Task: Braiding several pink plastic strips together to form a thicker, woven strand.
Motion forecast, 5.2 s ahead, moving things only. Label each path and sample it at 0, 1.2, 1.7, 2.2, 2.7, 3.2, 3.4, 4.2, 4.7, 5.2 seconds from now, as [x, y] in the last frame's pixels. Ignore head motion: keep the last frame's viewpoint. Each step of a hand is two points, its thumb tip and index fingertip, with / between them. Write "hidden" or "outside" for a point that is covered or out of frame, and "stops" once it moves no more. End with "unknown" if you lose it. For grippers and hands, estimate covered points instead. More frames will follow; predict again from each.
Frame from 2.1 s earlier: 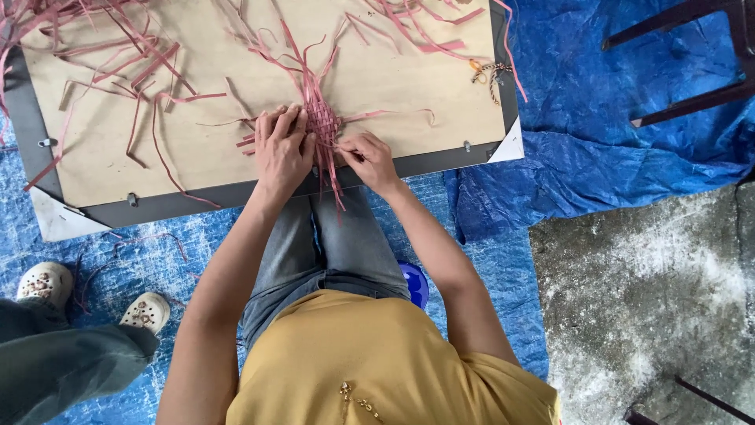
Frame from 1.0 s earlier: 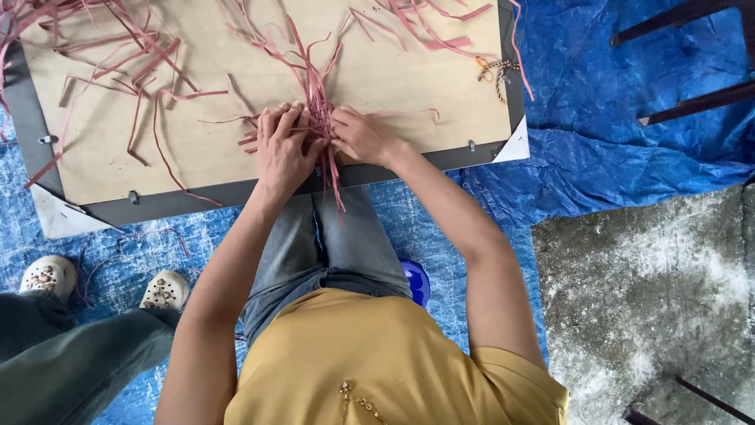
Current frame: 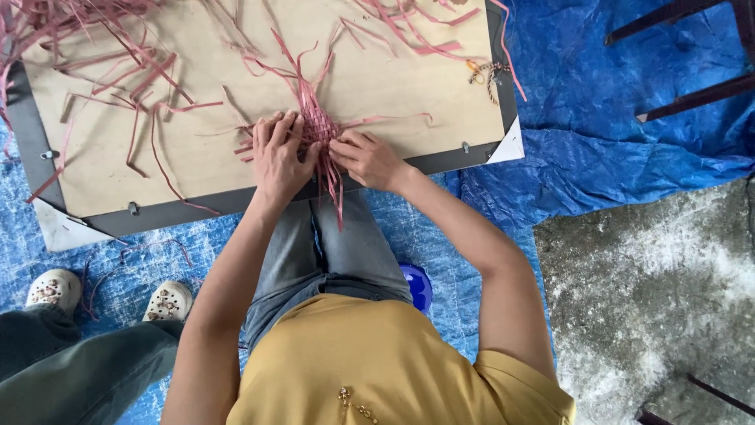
left hand: [319, 143]/[301, 118] [326, 151]/[304, 119] [320, 150]/[303, 120] [323, 148]/[304, 118] [325, 160]/[303, 118] [314, 152]/[300, 118] [315, 151]/[300, 118] [319, 148]/[299, 119] [317, 142]/[302, 119] [321, 148]/[300, 119]
right hand: [343, 163]/[334, 155] [330, 146]/[339, 148] [331, 145]/[333, 144] [339, 157]/[342, 152] [330, 158]/[335, 152] [336, 150]/[332, 147] [330, 149]/[337, 150] [331, 148]/[333, 139] stops

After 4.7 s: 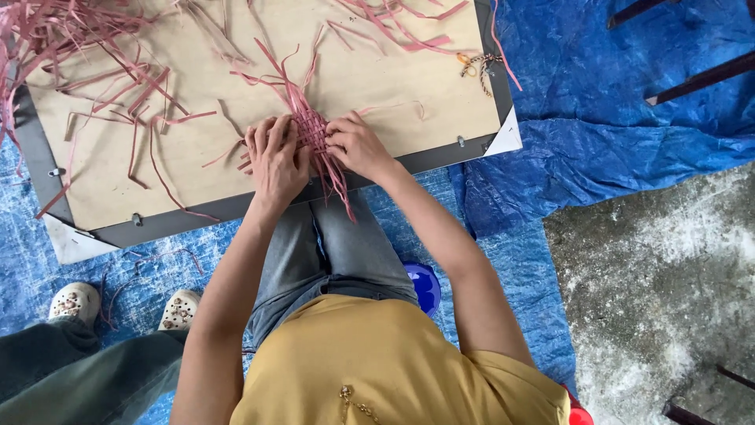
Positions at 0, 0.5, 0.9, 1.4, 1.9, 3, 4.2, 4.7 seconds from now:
left hand: [310, 145]/[294, 124] [315, 151]/[292, 124] [314, 152]/[293, 125] [315, 153]/[293, 125] [315, 152]/[293, 126] [323, 161]/[295, 125] stops
right hand: [327, 149]/[327, 144] [330, 149]/[330, 145] [326, 167]/[334, 160] [330, 161]/[329, 156] [330, 161]/[328, 152] [327, 160]/[322, 152] [334, 164]/[331, 160] [333, 172]/[325, 167]

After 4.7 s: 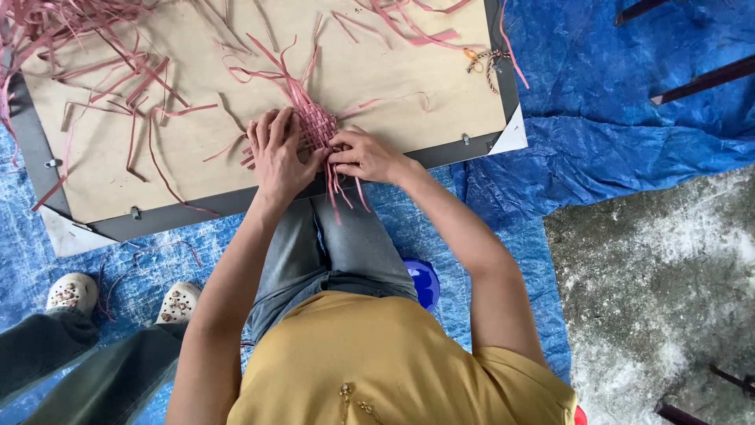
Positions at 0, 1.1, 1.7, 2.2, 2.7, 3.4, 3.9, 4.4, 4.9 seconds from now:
left hand: [323, 152]/[297, 119] [323, 155]/[297, 120] [320, 151]/[296, 119] [318, 147]/[297, 121] [317, 151]/[296, 118] [316, 158]/[297, 118] [304, 149]/[295, 117] [308, 152]/[296, 119] [310, 153]/[296, 120]
right hand: [334, 167]/[327, 162] [327, 155]/[328, 152] [322, 155]/[318, 148] [326, 150]/[326, 147] [322, 155]/[321, 150] [321, 145]/[318, 142] [322, 144]/[317, 141] [324, 143]/[318, 142] [328, 142]/[324, 140]

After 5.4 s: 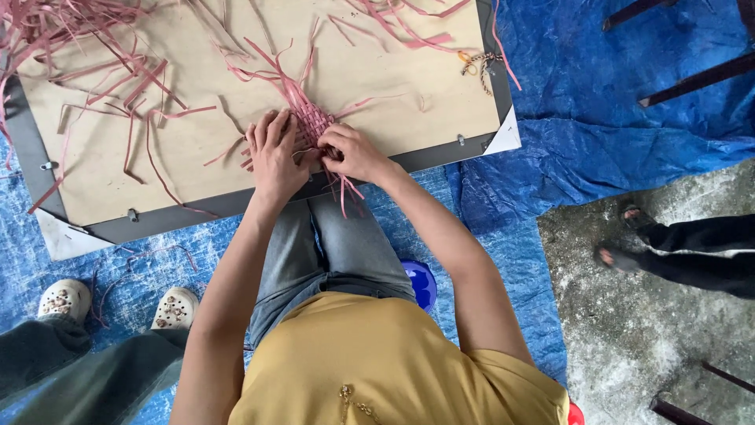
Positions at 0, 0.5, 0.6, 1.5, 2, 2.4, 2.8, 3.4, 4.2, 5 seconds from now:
right hand: [323, 157]/[319, 146] [326, 160]/[320, 150] [327, 165]/[323, 155] [314, 149]/[314, 145] [322, 160]/[323, 158] [313, 157]/[313, 143] [312, 150]/[312, 144] [328, 146]/[325, 143] [325, 141]/[325, 136] [329, 143]/[326, 132]

